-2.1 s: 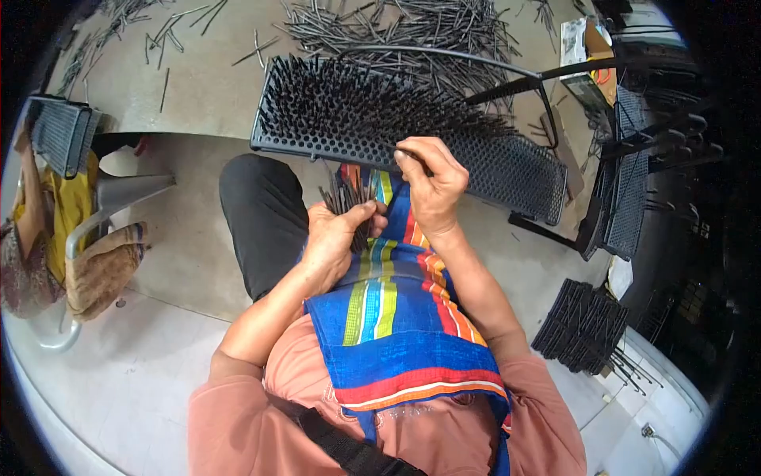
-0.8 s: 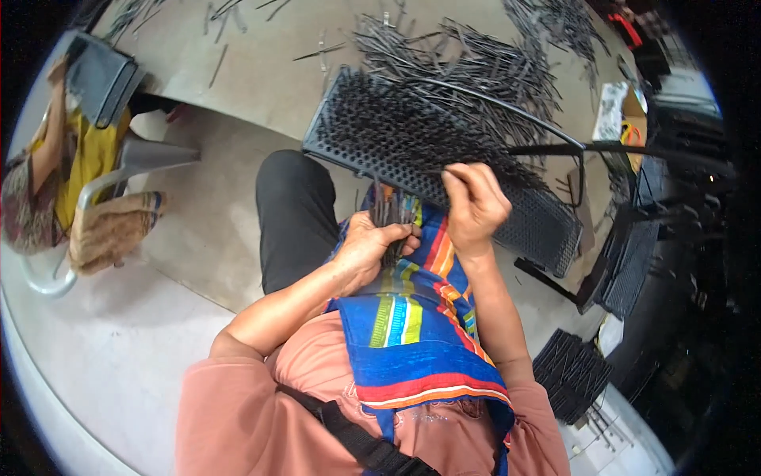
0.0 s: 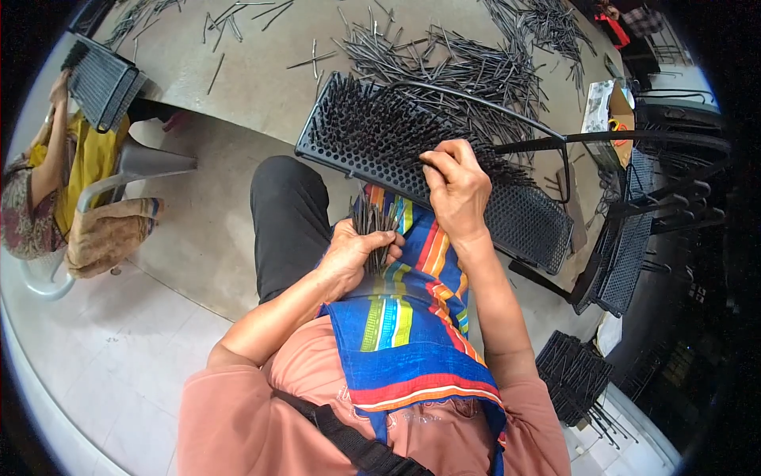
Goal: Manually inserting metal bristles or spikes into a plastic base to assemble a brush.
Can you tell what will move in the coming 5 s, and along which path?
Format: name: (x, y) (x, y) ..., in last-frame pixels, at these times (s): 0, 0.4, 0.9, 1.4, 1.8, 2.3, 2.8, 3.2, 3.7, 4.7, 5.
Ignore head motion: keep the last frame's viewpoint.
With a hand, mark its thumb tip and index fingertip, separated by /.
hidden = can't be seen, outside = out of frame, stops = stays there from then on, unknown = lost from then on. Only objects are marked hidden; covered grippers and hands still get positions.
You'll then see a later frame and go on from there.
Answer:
bundle of black bristles: (375, 226) (367, 223) (365, 219) (371, 216) (374, 216) (378, 216) (378, 216) (382, 216) (389, 238) (387, 251) (392, 251)
few black bristles: hidden hidden hidden hidden hidden hidden hidden hidden hidden (442, 239) (509, 248)
left hand: (393, 233)/(394, 232) (385, 227)/(387, 226) (385, 224)/(389, 224) (391, 223)/(394, 224) (393, 225)/(396, 223) (400, 224)/(402, 219) (398, 222)/(403, 217) (400, 226)/(403, 220) (409, 248)/(414, 236) (394, 266)/(402, 268) (398, 262)/(405, 265)
right hand: (433, 165)/(432, 156) (421, 162)/(425, 158) (424, 158)/(430, 157) (436, 174)/(444, 172) (432, 166)/(440, 167) (406, 207)/(412, 200) (448, 165)/(454, 163) (428, 172)/(430, 167) (413, 229)/(412, 220) (455, 229)/(449, 229) (525, 241)/(519, 244)

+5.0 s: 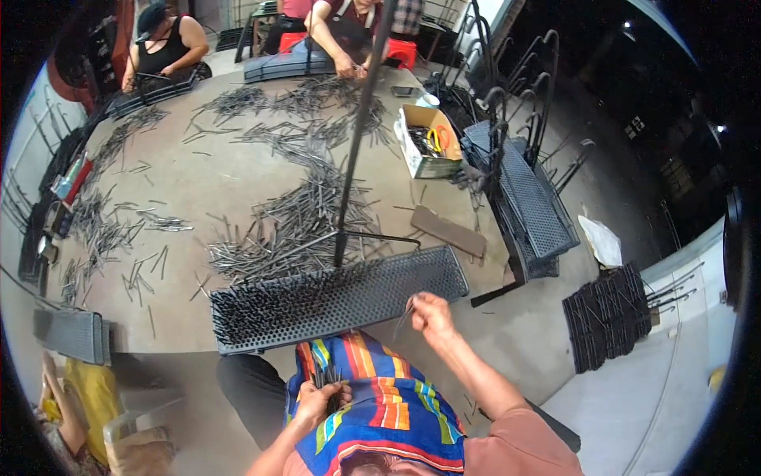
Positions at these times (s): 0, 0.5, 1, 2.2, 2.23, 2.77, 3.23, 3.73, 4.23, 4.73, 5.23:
bundle of black bristles: (327, 382) (328, 388) (304, 379) (300, 369) (300, 368) (300, 370) (291, 373) (297, 373) (314, 366) (309, 366) (306, 365)
few black bristles: (404, 317) (358, 355) (331, 319) hidden hidden hidden hidden hidden hidden hidden hidden
left hand: (337, 386)/(344, 384) (341, 394)/(346, 391) (319, 376)/(320, 373) (317, 365)/(318, 362) (317, 364)/(319, 361) (315, 369)/(313, 363) (309, 373)/(305, 369) (310, 374)/(310, 373) (328, 366)/(327, 360) (323, 365)/(326, 361) (320, 361)/(322, 359)
right hand: (412, 301)/(409, 307) (365, 343)/(362, 346) (330, 315)/(328, 313) (306, 323)/(304, 317) (307, 322)/(305, 316) (302, 327)/(304, 324) (303, 331)/(304, 327) (299, 327)/(304, 327) (324, 353)/(324, 354) (322, 313)/(323, 311) (320, 326)/(307, 311)

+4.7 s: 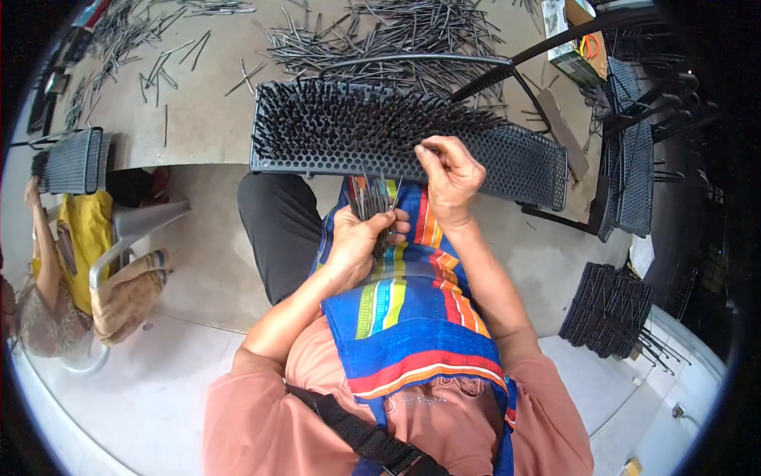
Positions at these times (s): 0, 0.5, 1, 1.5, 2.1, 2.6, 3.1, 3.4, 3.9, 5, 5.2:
bundle of black bristles: (371, 208) (369, 205) (378, 205) (375, 204) (373, 206) (386, 214) (383, 214) (368, 221) (372, 229) (369, 216) (368, 216)
few black bristles: hidden hidden hidden hidden hidden hidden (411, 201) (441, 175) (450, 163) hidden hidden
left hand: (391, 212)/(396, 208) (390, 206)/(392, 205) (400, 209)/(403, 203) (395, 208)/(398, 201) (393, 211)/(395, 208) (409, 219)/(413, 210) (405, 216)/(411, 211) (385, 220)/(393, 216) (387, 233)/(395, 228) (389, 216)/(393, 215) (388, 215)/(394, 216)
right hand: (422, 147)/(426, 144) (412, 162)/(406, 136) (417, 187)/(415, 160) (447, 155)/(455, 149) (433, 151)/(435, 146) (408, 199)/(406, 187) (410, 192)/(412, 188) (454, 162)/(453, 159) (448, 160)/(450, 155) (432, 159)/(433, 151) (433, 151)/(433, 141)

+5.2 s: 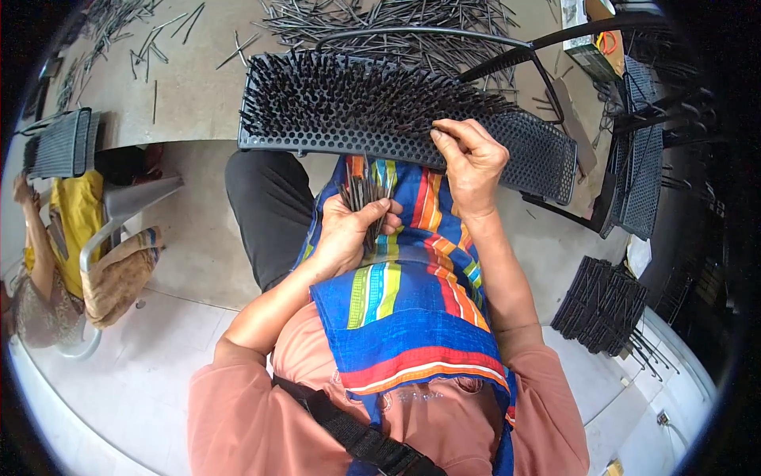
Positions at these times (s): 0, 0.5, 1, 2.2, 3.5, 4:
bundle of black bristles: (364, 200) (358, 204) (330, 205) (329, 208) (312, 190) (306, 196)
left hand: (385, 200)/(391, 201) (380, 203)/(383, 199) (349, 200)/(356, 191) (350, 210)/(353, 201) (331, 187)/(334, 178) (325, 197)/(329, 189)
right hand: (437, 134)/(438, 124) (428, 165)/(427, 146) (391, 149)/(388, 143) (346, 154)/(343, 144) (345, 122)/(342, 115) (347, 135)/(355, 135)

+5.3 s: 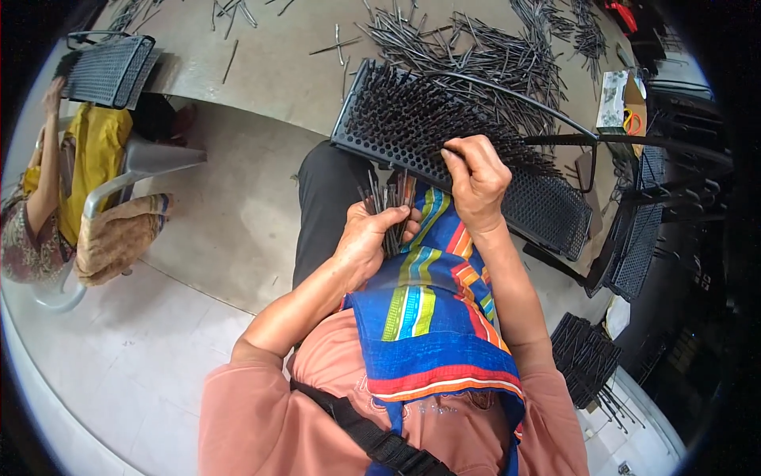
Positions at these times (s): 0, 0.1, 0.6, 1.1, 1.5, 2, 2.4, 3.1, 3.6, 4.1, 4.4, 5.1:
bundle of black bristles: (388, 206) (384, 204) (388, 208) (388, 213) (384, 211) (367, 216) (378, 214) (384, 216) (400, 203) (450, 172) (447, 176) (408, 194)
left hand: (405, 208)/(408, 204) (405, 208)/(408, 204) (407, 212)/(408, 209) (403, 213)/(409, 212) (400, 211)/(401, 207) (384, 222)/(388, 212) (394, 220)/(398, 213) (399, 224)/(402, 217) (418, 215)/(423, 208) (443, 184)/(455, 155) (431, 181)/(449, 153) (412, 200)/(414, 183)
right hand: (446, 154)/(447, 146) (442, 158)/(441, 151) (440, 155)/(443, 147) (456, 171)/(459, 167) (411, 245)/(410, 236) (405, 213)/(418, 171) (407, 208)/(416, 165) (421, 209)/(418, 171) (422, 208)/(421, 171) (425, 205)/(422, 180) (411, 205)/(407, 183) (425, 199)/(420, 167)

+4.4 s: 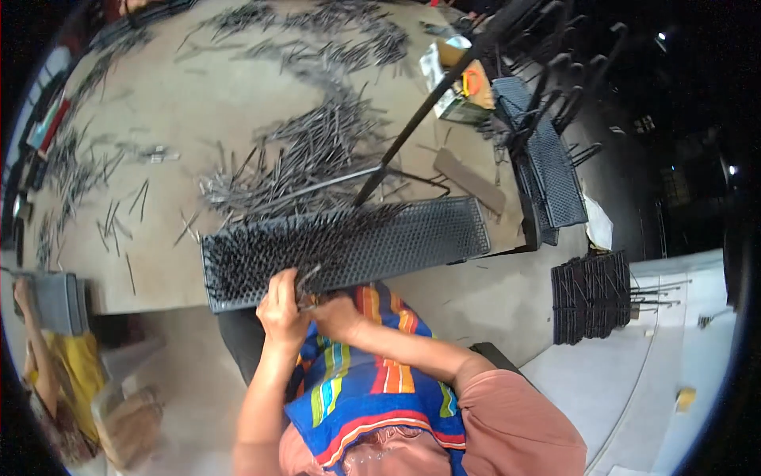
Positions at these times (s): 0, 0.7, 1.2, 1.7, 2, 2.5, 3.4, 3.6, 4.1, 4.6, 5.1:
bundle of black bristles: (307, 286) (294, 313) (305, 314) (299, 310) (299, 310) (293, 321) (295, 340) (287, 343) (292, 351) (276, 342) (270, 342)
few black bristles: hidden hidden hidden hidden hidden hidden hidden (301, 332) (268, 290) hidden hidden
left hand: (301, 295)/(294, 269) (301, 315)/(292, 303) (310, 320)/(299, 293) (319, 315)/(306, 293) (319, 310)/(309, 299) (308, 319)/(304, 307) (306, 333)/(313, 331) (301, 340)/(307, 334) (305, 349)/(307, 344) (288, 338)/(290, 333) (281, 334)/(283, 326)
right hand: (314, 313)/(299, 299) (321, 302)/(298, 282) (328, 307)/(307, 282) (326, 290)/(314, 275) (300, 264)/(297, 256) (298, 272)/(299, 271) (304, 323)/(305, 323) (300, 311)/(300, 310) (265, 288)/(262, 285) (253, 289)/(248, 285) (275, 315)/(279, 310)

